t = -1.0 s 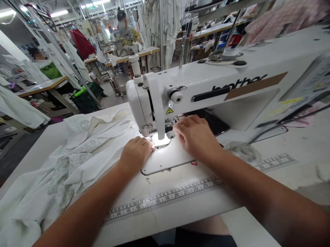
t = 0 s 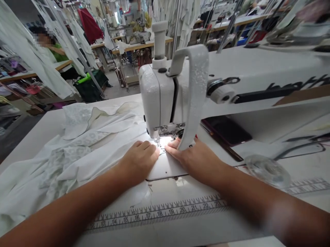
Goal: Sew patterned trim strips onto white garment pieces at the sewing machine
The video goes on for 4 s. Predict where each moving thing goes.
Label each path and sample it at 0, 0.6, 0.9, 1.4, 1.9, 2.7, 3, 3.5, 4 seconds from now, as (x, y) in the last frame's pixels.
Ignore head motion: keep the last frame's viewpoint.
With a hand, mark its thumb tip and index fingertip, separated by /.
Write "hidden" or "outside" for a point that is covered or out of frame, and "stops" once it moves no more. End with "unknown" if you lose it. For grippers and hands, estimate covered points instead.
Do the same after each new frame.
white garment with patterned trim: (82, 151) (85, 146) (89, 143) (94, 141) (82, 150) (89, 153) (88, 159) (99, 151) (96, 153)
left hand: (154, 155)/(158, 154) (151, 150)/(156, 150) (151, 147)/(155, 147) (153, 146)/(154, 146) (129, 162)/(142, 156) (153, 151)/(156, 152) (154, 158)/(159, 155) (155, 154)/(160, 150) (146, 165)/(153, 160)
right hand: (177, 153)/(173, 156) (176, 149)/(168, 148) (174, 148)/(171, 151) (173, 146)/(174, 153) (178, 161)/(167, 159) (166, 165)/(156, 161) (172, 167)/(161, 164) (172, 166)/(161, 161) (171, 162)/(159, 154)

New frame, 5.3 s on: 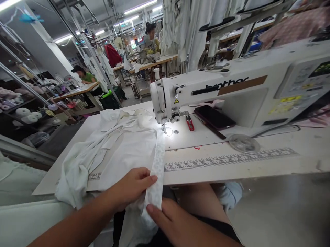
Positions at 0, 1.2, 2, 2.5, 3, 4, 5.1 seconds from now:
white garment with patterned trim: (119, 151) (117, 161) (122, 156) (122, 153) (123, 152) (126, 152) (127, 144)
left hand: (159, 176)/(151, 187) (158, 229)/(148, 195) (153, 146)/(154, 137) (158, 133)/(157, 136) (159, 135)/(154, 136) (176, 173)/(178, 162) (170, 174)/(174, 162)
right hand: (147, 205)/(138, 210) (154, 226)/(161, 233) (183, 226)/(174, 221) unknown

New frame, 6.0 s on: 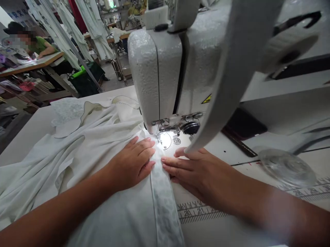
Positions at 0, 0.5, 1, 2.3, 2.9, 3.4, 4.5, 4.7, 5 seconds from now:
white garment with patterned trim: (95, 165) (92, 159) (72, 194) (63, 212) (69, 202) (71, 184) (85, 145) (85, 140) (87, 142)
left hand: (152, 162)/(156, 153) (147, 150)/(152, 146) outside (137, 209)/(143, 187) (170, 202)/(171, 178) (160, 170)/(163, 161) (154, 151)/(158, 149) (150, 144)/(154, 143) (151, 143)/(153, 143)
right hand: (171, 176)/(164, 174) (167, 166)/(157, 156) unknown

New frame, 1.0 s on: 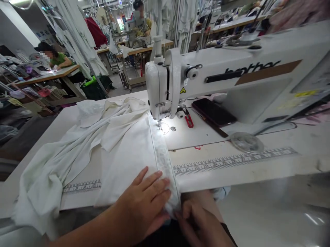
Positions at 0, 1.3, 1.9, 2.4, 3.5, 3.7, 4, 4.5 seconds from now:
white garment with patterned trim: (108, 151) (107, 154) (106, 155) (110, 143) (114, 125) stops
left hand: (170, 215)/(173, 197) (148, 163)/(151, 152) (169, 162)/(170, 149) (162, 144)/(165, 139) (158, 134)/(162, 133) (156, 130)/(158, 130) stops

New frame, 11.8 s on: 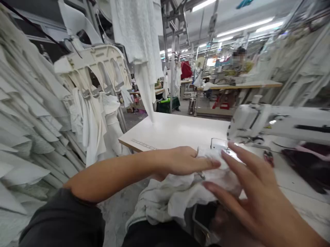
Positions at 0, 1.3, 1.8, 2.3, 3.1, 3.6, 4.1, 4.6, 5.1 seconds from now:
white garment with patterned trim: (180, 192) (171, 207) (202, 190) (206, 181) (205, 165) (206, 170) (210, 175) (209, 175) (213, 174)
left hand: (226, 166)/(208, 173) (151, 174)/(154, 174) (186, 148)/(194, 148) (220, 162)/(211, 158) (218, 154)/(218, 157) (225, 152)/(222, 154) (219, 156)/(223, 159) (226, 154)/(228, 157) (225, 154)/(229, 156)

